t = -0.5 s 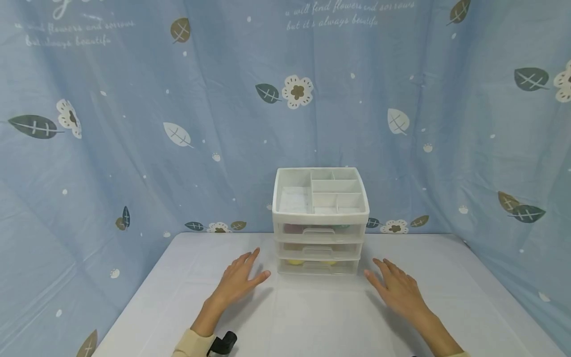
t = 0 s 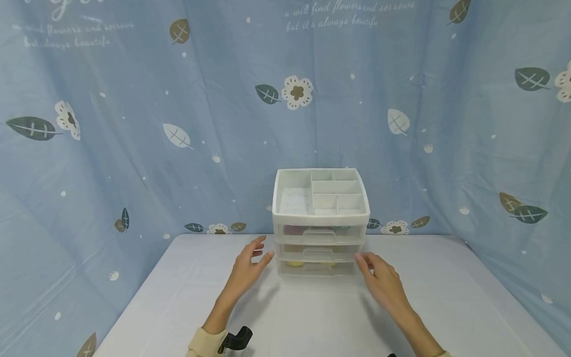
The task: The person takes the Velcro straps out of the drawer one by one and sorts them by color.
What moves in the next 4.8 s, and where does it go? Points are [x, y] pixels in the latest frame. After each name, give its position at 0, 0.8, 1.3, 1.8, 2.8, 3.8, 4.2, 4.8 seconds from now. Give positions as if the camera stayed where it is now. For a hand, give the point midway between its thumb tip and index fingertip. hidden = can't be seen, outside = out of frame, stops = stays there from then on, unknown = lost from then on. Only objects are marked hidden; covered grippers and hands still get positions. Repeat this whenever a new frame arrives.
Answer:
clear plastic drawer: [319, 234] [319, 234] [319, 234] [319, 234] [320, 241] [321, 252] stops
left hand: [267, 247] [269, 221] [270, 217] [271, 211] stops
right hand: [357, 258] [325, 242] [324, 237] [325, 237] [326, 247] [328, 271] [328, 272] [317, 275]

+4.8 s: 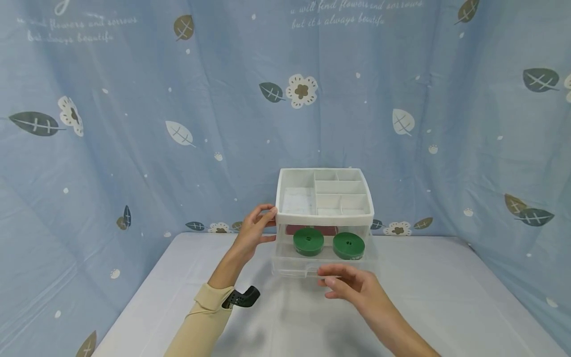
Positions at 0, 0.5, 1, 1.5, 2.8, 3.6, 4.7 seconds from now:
green Velcro strap roll: [349, 245] [349, 245] [346, 242] [342, 242] [342, 244] [368, 247] [410, 240]
right hand: [321, 275] [335, 247] [333, 249] [333, 252] [330, 252] [345, 249] [393, 249]

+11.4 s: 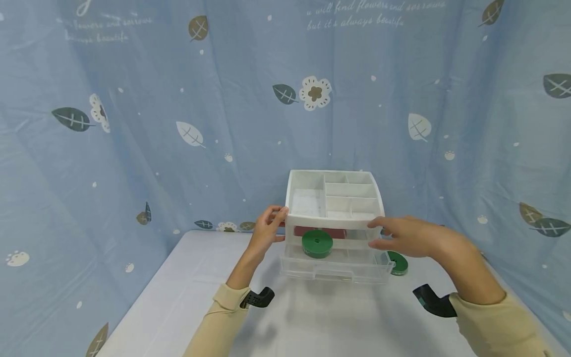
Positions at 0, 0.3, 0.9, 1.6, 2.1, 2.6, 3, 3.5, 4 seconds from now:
right hand: [368, 242] [352, 246] [330, 257] [309, 248] [297, 253] [298, 260] [300, 260] stops

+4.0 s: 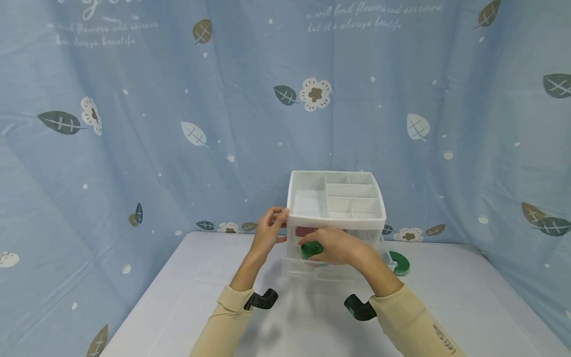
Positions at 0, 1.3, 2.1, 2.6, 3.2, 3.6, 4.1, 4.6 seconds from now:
green Velcro strap roll: [314, 249] [333, 247] [374, 254] [403, 258] [426, 267] [426, 280] [426, 283] hidden
right hand: [303, 257] [319, 251] [358, 259] [386, 259] [408, 265] [412, 277] [415, 282] unknown

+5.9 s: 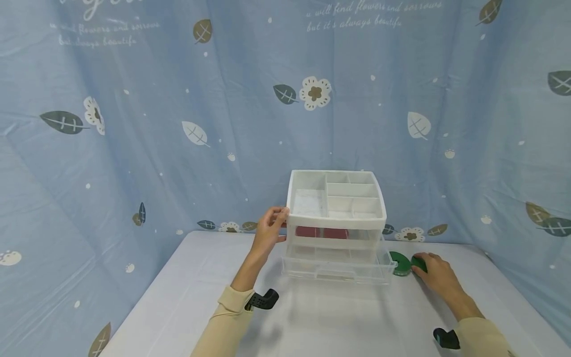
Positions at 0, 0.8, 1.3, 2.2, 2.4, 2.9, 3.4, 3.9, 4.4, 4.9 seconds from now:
right hand: [417, 265] [418, 265] [418, 266] [401, 269] [393, 272] [361, 288] [334, 294] [337, 279] [338, 274] [338, 273]

